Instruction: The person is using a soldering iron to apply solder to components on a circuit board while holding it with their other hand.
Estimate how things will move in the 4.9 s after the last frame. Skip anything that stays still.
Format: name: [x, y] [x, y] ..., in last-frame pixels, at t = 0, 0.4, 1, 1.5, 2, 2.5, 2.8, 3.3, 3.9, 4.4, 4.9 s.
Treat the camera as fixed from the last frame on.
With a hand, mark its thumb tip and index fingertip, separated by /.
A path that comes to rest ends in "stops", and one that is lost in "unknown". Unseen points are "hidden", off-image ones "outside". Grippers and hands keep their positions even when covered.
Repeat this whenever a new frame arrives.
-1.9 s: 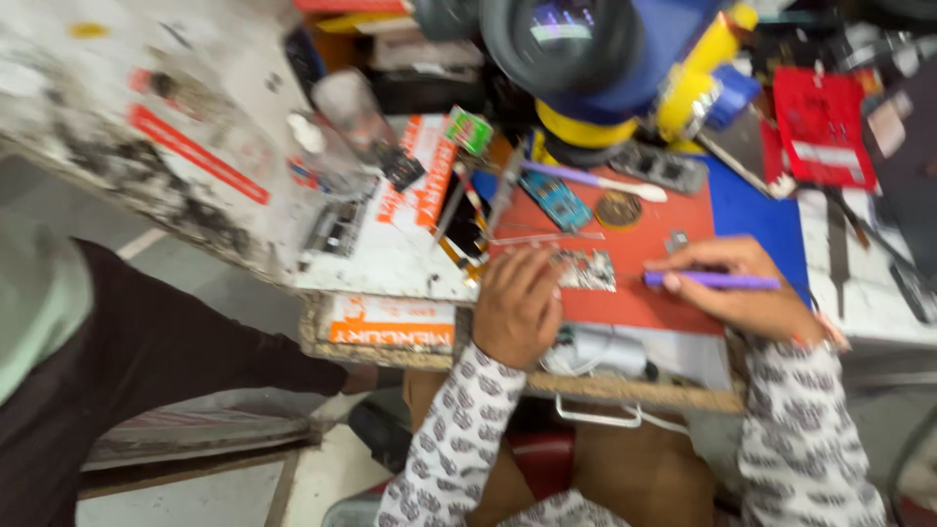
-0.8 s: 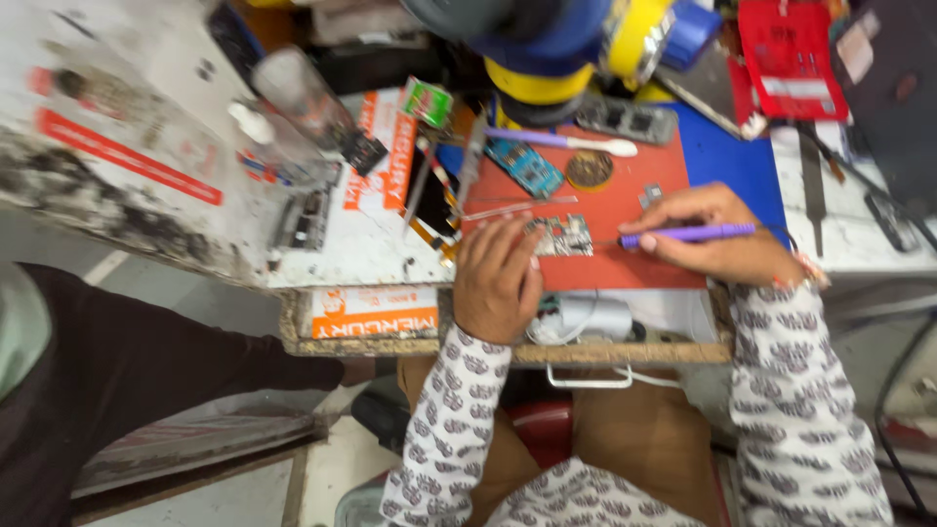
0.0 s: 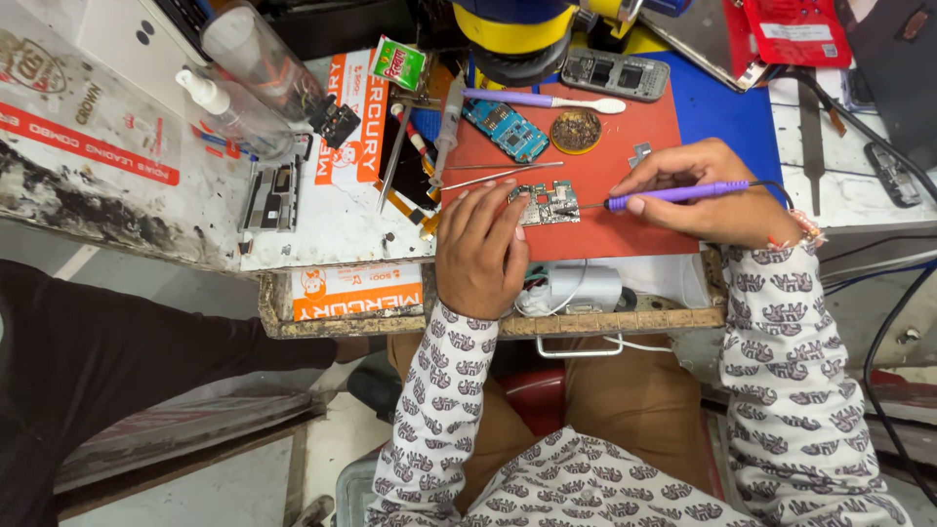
left hand: [515, 232]/[521, 194] [514, 231]/[521, 195] [513, 232]/[519, 194] [512, 230]/[519, 194] [513, 231]/[519, 196] [512, 232]/[518, 195] [512, 233]/[518, 195] [511, 234]/[517, 196] [539, 243]/[515, 195] [539, 245]/[518, 215] [538, 241]/[519, 215]
right hand: [629, 212]/[619, 201] [628, 211]/[617, 200] [628, 212]/[617, 202] [627, 210]/[616, 199] [627, 210]/[617, 199] [629, 210]/[620, 197] [630, 208]/[622, 197] [632, 209]/[624, 198] [639, 192]/[630, 187] [628, 207]/[622, 189] [623, 209]/[610, 191]

